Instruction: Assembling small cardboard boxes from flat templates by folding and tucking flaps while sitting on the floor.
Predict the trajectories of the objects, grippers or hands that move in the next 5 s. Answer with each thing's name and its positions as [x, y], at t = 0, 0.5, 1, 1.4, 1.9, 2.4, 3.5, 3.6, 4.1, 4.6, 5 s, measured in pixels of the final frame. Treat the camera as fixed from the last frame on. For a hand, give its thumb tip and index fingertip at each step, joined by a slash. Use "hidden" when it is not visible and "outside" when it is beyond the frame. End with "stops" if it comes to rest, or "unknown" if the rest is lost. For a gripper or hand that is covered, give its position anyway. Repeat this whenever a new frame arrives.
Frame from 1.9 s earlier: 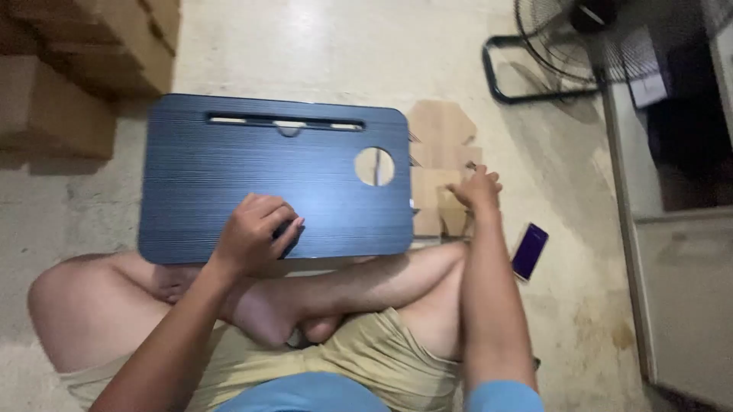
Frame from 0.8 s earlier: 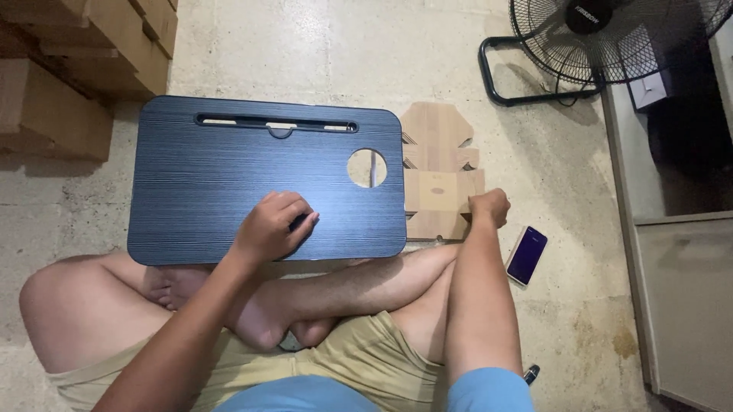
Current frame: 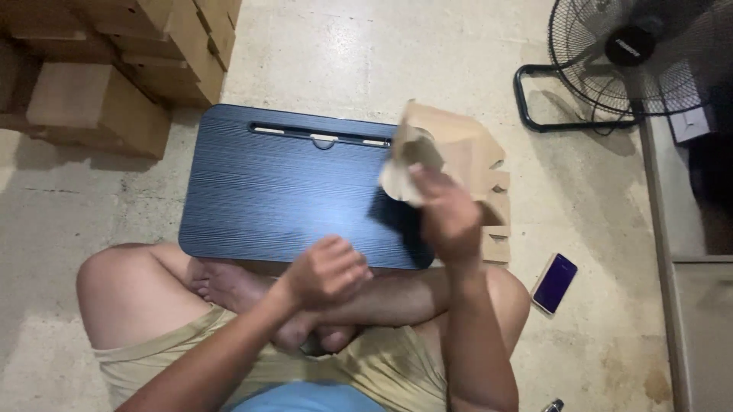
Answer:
cardboard box template: [433, 166] [340, 204] [340, 209] [342, 208] [336, 207] [335, 205] [335, 206] [334, 207] [337, 205] [363, 203] [329, 197]
left hand: [371, 273]/[358, 276] [322, 217]/[313, 177] [331, 232]/[311, 179] [330, 229]/[331, 184] [329, 229]/[333, 184] [331, 227]/[334, 183] [332, 226]/[334, 183] [332, 226]/[334, 183] [333, 223]/[336, 182] [285, 224]/[288, 191] [291, 216]/[297, 191]
right hand: [428, 195]/[419, 195] [360, 285]/[354, 243] [397, 224]/[439, 187] [402, 221]/[442, 183] [368, 232]/[385, 184] [344, 232]/[375, 197] [361, 237]/[383, 196] [366, 235]/[384, 196] [421, 224]/[427, 179] [454, 206]/[472, 191] [377, 222]/[366, 182]

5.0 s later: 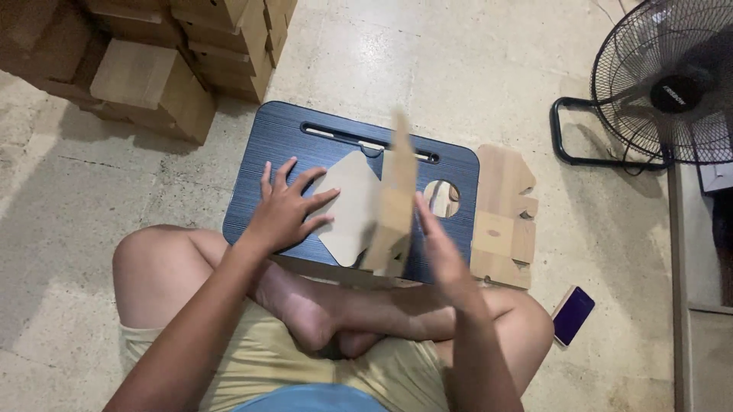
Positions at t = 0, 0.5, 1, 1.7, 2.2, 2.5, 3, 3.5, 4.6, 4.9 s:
cardboard box template: [378, 206] [364, 208] [361, 208] [364, 211] [365, 208] [383, 210] [389, 211] [366, 207] [362, 199] [362, 199]
left hand: [331, 218]/[338, 194] [322, 196]/[319, 185] [376, 231]/[396, 205] [347, 214]/[331, 192] [284, 180]/[268, 182] [363, 244]/[358, 205] [378, 255]/[367, 201] [356, 234]/[368, 211] [363, 228]/[370, 213] [362, 226]/[368, 215]
right hand: [433, 237]/[418, 196] [358, 236]/[385, 202] [428, 208]/[404, 191] [394, 250]/[406, 207] [395, 248]/[405, 204] [393, 248]/[416, 197] [393, 247]/[418, 196] [383, 280]/[395, 210] [408, 287]/[408, 210] [441, 270]/[430, 228]

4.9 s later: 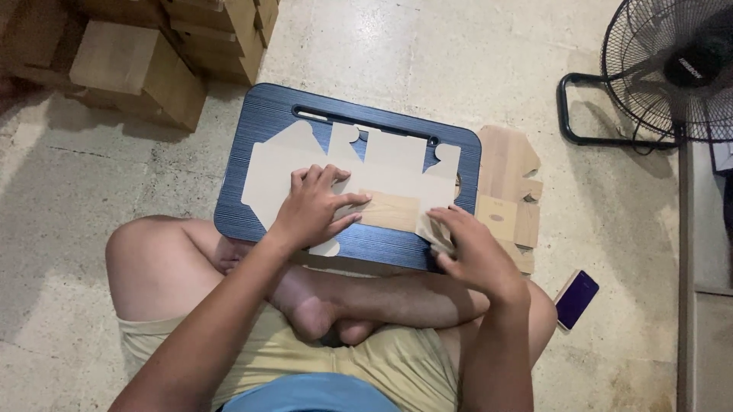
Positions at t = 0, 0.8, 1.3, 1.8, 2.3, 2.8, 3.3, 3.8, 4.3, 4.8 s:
cardboard box template: [357, 185] [355, 191] [352, 193] [356, 193] [354, 194] [357, 198] [356, 197] [356, 198] [351, 195] [350, 202]
left hand: [358, 214]/[364, 203] [303, 193]/[310, 183] [282, 189]/[288, 186] [282, 188]/[287, 184] [281, 186]/[282, 184] [279, 184]/[280, 186] [283, 192]/[282, 187] [284, 192]/[279, 191] [318, 196]/[294, 175] [329, 213]/[296, 174]
right hand: [440, 258]/[428, 215] [422, 267]/[449, 196] [325, 259]/[310, 215] [336, 219]/[340, 176] [269, 246]/[276, 213] [280, 219]/[296, 168] [300, 160]/[315, 120] [297, 181]/[295, 171] [334, 173]/[341, 120] [331, 176]/[342, 130]

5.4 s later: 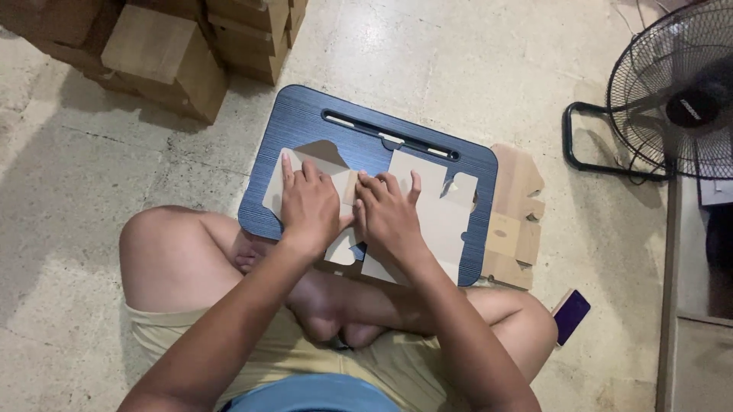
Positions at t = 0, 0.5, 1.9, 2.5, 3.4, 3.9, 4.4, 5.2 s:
left hand: [353, 218]/[320, 178] [367, 216]/[319, 180] [376, 216]/[311, 178] [373, 215]/[310, 176] [374, 260]/[382, 249] [392, 224]/[398, 226] [394, 231]/[400, 232] [381, 237]/[391, 233]
right hand: [359, 202]/[356, 186] [401, 198]/[412, 143] [439, 210]/[458, 162] [426, 223]/[434, 207] [445, 261]/[441, 259] [428, 241]/[427, 239] [423, 236]/[429, 237] [418, 235]/[422, 239]

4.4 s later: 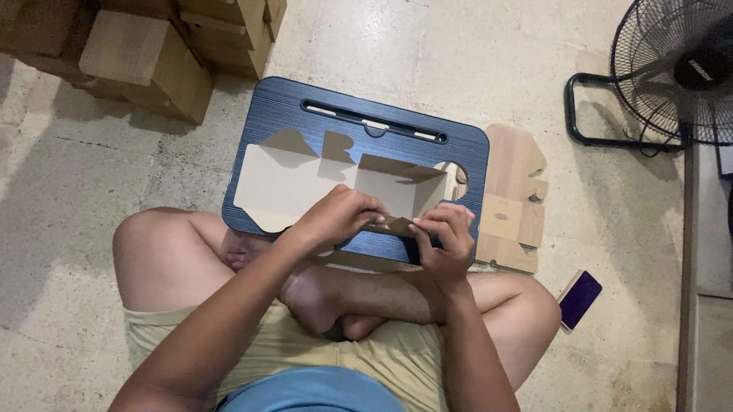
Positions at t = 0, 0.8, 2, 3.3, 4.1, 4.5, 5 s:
cardboard box template: [350, 188] [348, 187] [352, 184] [353, 172] [357, 170] [361, 170] [364, 171]
left hand: [380, 218]/[388, 218] [366, 224]/[377, 220] [371, 220]/[376, 217] [369, 209]/[367, 212] [371, 215]/[373, 218] [373, 215]/[372, 219] [383, 218]/[381, 220]
right hand: [410, 222]/[416, 223] [405, 221]/[409, 225] [395, 221]/[397, 223] [396, 223]/[394, 222] [395, 221]/[396, 221] stops

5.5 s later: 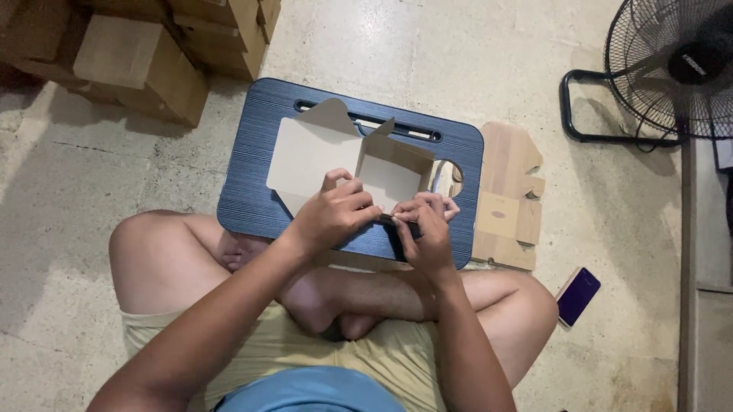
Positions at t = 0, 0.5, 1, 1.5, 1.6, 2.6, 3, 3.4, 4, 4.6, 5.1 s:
cardboard box template: [359, 167] [353, 166] [356, 166] [355, 166] [357, 167] [344, 180] [372, 194] [396, 190] [400, 181] [390, 177] [390, 177]
left hand: [378, 215]/[375, 216] [371, 212]/[372, 199] [376, 217]/[375, 209] [372, 218]/[373, 213] [377, 221]/[377, 216] [296, 221]/[304, 216] [302, 222]/[306, 215] [335, 213]/[335, 208] [327, 210]/[326, 209] [345, 205]/[345, 201] [352, 207]/[352, 204]
right hand: [395, 217]/[395, 219] [395, 214]/[396, 216] [393, 216]/[395, 217] [393, 215]/[394, 217] [392, 216]/[393, 219] [321, 289]/[317, 267] [366, 229]/[355, 214] [386, 246]/[373, 220] [393, 220]/[376, 209] [379, 225]/[358, 202] [373, 230]/[353, 198]

